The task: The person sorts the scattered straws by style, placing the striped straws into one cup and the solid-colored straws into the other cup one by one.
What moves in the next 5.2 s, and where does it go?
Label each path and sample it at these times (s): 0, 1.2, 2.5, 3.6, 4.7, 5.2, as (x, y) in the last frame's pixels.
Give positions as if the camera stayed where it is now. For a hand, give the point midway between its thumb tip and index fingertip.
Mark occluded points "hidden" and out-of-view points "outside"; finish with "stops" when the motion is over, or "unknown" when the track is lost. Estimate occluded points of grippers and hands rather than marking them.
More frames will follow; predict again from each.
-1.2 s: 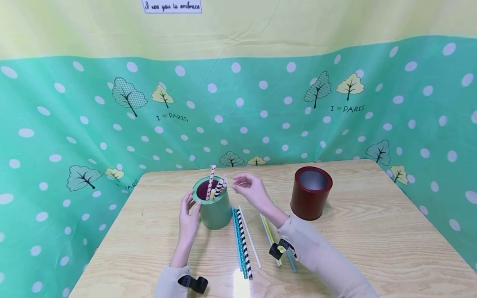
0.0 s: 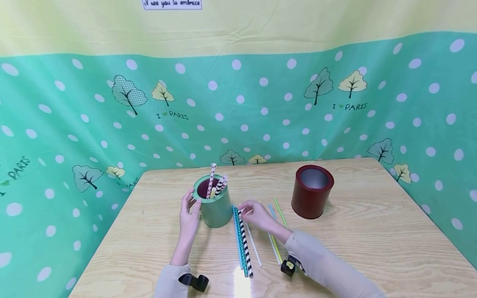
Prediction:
black and white striped straw: (245, 243) (245, 243) (245, 243) (249, 243) (249, 237) (248, 229)
right hand: (237, 216) (238, 229) (238, 234) (240, 237) (242, 229) (242, 219)

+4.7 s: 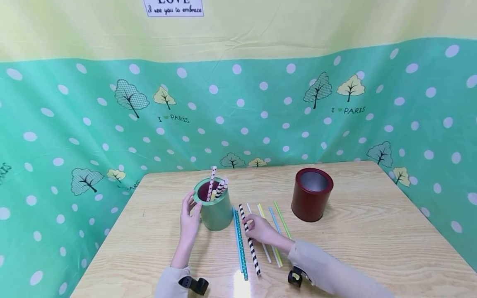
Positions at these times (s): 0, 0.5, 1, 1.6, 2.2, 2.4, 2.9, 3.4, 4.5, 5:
black and white striped straw: (250, 239) (248, 230) (246, 223) (244, 211) (239, 198) (237, 194) (238, 182) (238, 171) (226, 170) (218, 189)
right hand: (242, 231) (243, 221) (242, 214) (241, 202) (237, 189) (236, 186) (237, 175) (238, 167) (227, 168) (225, 173)

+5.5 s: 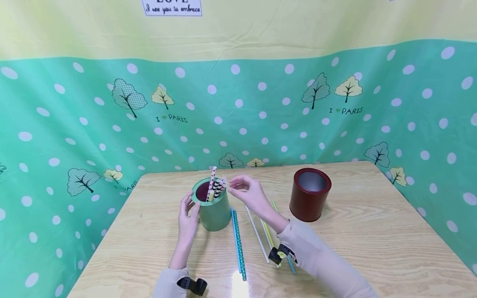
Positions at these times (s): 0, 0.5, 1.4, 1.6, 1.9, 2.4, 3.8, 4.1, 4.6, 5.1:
teal polka-dot straw: (240, 245) (240, 245) (240, 245) (240, 245) (240, 245) (240, 245) (243, 243) (244, 242) (246, 237) (248, 228)
right hand: (227, 187) (227, 203) (231, 222) (232, 226) (233, 230) (233, 235) (233, 234) (234, 234) (238, 227) (242, 215)

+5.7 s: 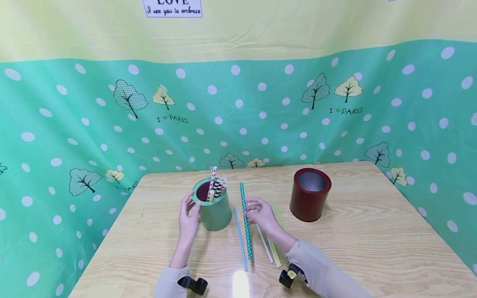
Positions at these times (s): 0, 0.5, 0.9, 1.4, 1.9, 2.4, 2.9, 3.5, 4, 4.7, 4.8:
teal polka-dot straw: (246, 221) (246, 211) (245, 200) (243, 186) (240, 171) (233, 160) (228, 159) (219, 176) (213, 182) stops
right hand: (243, 209) (245, 201) (244, 193) (243, 178) (240, 166) (233, 156) (227, 154) (221, 162) (237, 173) (266, 182) (271, 182)

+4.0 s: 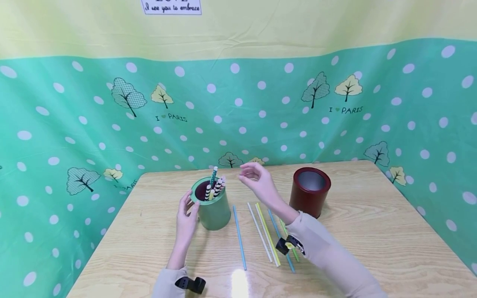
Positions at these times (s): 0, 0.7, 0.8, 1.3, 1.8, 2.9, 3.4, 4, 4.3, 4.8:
left hand: (191, 197) (188, 199) (188, 200) (194, 204) (217, 217) (241, 234) (241, 240) (240, 240) (240, 240) (241, 244)
right hand: (237, 173) (265, 181) (270, 182) (293, 183) (309, 187) (316, 193) stops

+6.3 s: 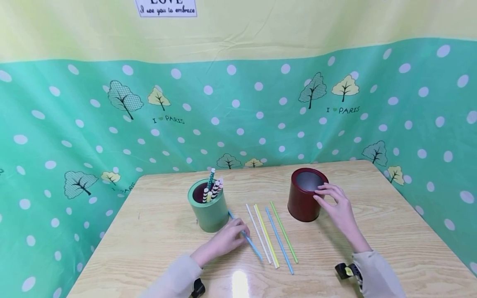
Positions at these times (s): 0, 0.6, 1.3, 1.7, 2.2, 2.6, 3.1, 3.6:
solid blue straw: (245, 235) (247, 223) (252, 203) (263, 191) (273, 182) (281, 171) (293, 168) (300, 177)
left hand: (246, 241) (247, 226) (253, 205) (261, 197) (271, 183) (280, 172) (291, 167) (296, 173)

